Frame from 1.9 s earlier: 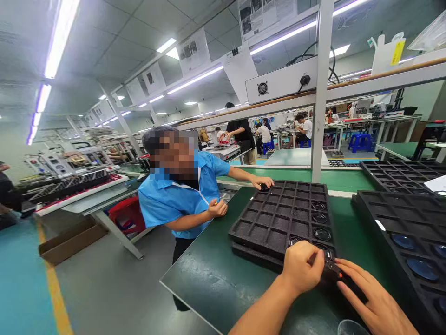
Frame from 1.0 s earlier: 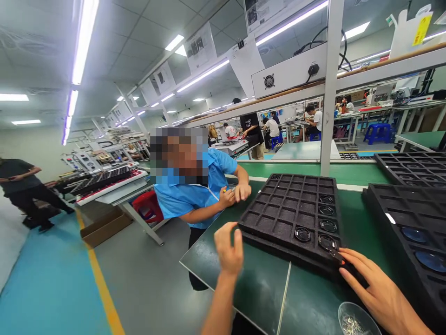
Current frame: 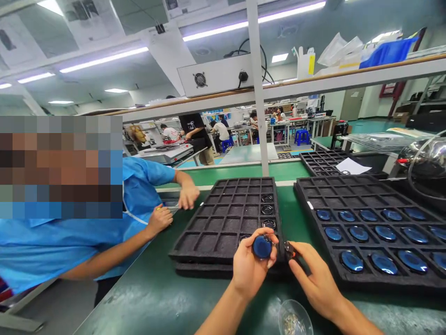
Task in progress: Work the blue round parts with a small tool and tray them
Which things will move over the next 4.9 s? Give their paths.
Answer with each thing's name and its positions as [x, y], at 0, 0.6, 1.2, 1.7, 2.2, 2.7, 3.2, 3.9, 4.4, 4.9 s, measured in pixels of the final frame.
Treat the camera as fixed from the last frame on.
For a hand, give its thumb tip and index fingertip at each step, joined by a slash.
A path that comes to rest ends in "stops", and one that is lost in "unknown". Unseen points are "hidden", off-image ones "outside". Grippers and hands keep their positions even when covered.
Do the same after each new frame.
small black cutting pliers: [291, 251] [283, 257] [280, 261] [280, 262] [320, 271] [317, 282] [279, 268] [286, 270] [293, 269] [296, 243]
blue round part: [262, 247] [270, 265] [270, 267] [271, 268] [273, 266] [268, 256] [311, 194] [317, 201] stops
blue round part: hidden [164, 286] [164, 286] [164, 286] [164, 286] [164, 286] [164, 286] [164, 286] [168, 288] [268, 245]
left hand: [257, 235]/[270, 232] [266, 244]/[278, 254] [267, 246]/[277, 258] [269, 246]/[279, 259] [268, 248]/[277, 260] [270, 247]/[270, 246] [318, 193]/[315, 190] [213, 241]/[209, 234] [175, 284]/[171, 273] [264, 243]/[267, 230]
right hand: [292, 261]/[286, 246] [290, 267]/[284, 251] [288, 270]/[282, 254] [289, 271]/[283, 255] [316, 275]/[303, 252] [329, 299]/[312, 276] [283, 285]/[285, 267] [295, 279]/[287, 264] [302, 284]/[292, 264] [288, 255]/[288, 247]

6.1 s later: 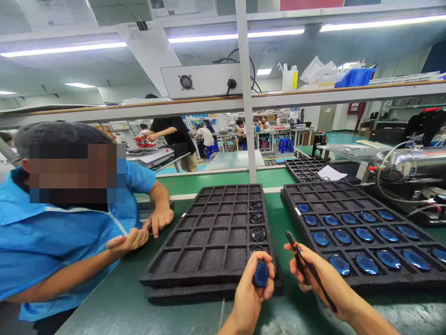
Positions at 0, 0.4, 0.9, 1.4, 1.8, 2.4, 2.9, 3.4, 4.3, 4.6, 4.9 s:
small black cutting pliers: [295, 249] [292, 245] [278, 268] [276, 272] [273, 274] [273, 273] [287, 313] [283, 268] [284, 264] [280, 271] [278, 272]
blue round part: [261, 274] [269, 267] [261, 280] [260, 280] [261, 283] [264, 283] [255, 275] [262, 273] [261, 272] [258, 275] [257, 276]
left hand: [257, 256]/[269, 263] [263, 250]/[275, 256] [258, 257]/[270, 270] [258, 258]/[269, 269] [255, 261]/[271, 272] [259, 261]/[273, 275] [258, 259]/[264, 266] [255, 252]/[265, 262] [251, 254]/[265, 259] [251, 255]/[263, 263] [252, 256]/[260, 266]
right hand: [298, 248]/[285, 249] [303, 250]/[282, 243] [288, 284]/[279, 262] [287, 284]/[277, 263] [285, 284]/[275, 265] [285, 282]/[275, 265] [296, 324]/[282, 306] [295, 282]/[285, 261] [293, 278]/[286, 258] [291, 287]/[283, 266] [290, 289]/[282, 266]

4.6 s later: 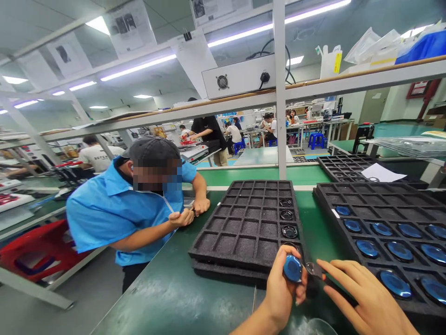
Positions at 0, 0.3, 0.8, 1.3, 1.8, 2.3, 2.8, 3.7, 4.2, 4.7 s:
small black cutting pliers: [316, 270] [313, 271] [312, 273] [312, 276] [309, 280] [309, 279] [309, 279] stops
left hand: [285, 248]/[297, 259] [285, 249]/[293, 260] [283, 249]/[292, 262] [283, 248]/[292, 262] [286, 252]/[296, 266] [286, 252]/[296, 266] [286, 252]/[297, 266] [285, 253]/[296, 265] [287, 258]/[298, 267] [286, 260]/[298, 266]
right hand: [330, 289]/[319, 266] [328, 290]/[318, 265] [326, 290]/[316, 266] [327, 291]/[316, 270] [325, 293]/[312, 272] [327, 294]/[314, 274] stops

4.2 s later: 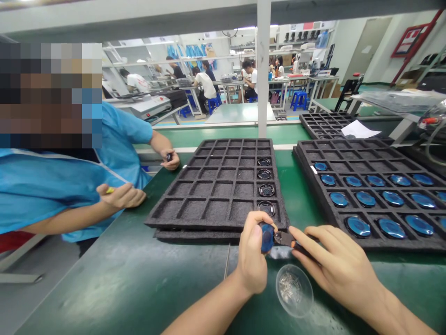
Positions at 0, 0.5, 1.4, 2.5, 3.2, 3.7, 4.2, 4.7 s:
small black cutting pliers: [285, 239] [284, 239] [286, 240] [279, 223] [285, 215] [289, 209] [296, 210] [294, 210]
blue round part: [266, 238] [267, 239] [267, 239] [303, 181] [340, 164] [349, 166] stops
left hand: [259, 222]/[271, 228] [258, 224]/[271, 227] [254, 227]/[269, 228] [311, 175]/[291, 170] [340, 159]/[334, 156] [266, 217]/[266, 217] [267, 276]/[282, 267] [272, 269]/[275, 272]
right hand: [299, 249]/[290, 232] [299, 249]/[290, 232] [299, 250]/[290, 232] [275, 233]/[277, 218] [278, 215]/[280, 208] [293, 217]/[287, 205] stops

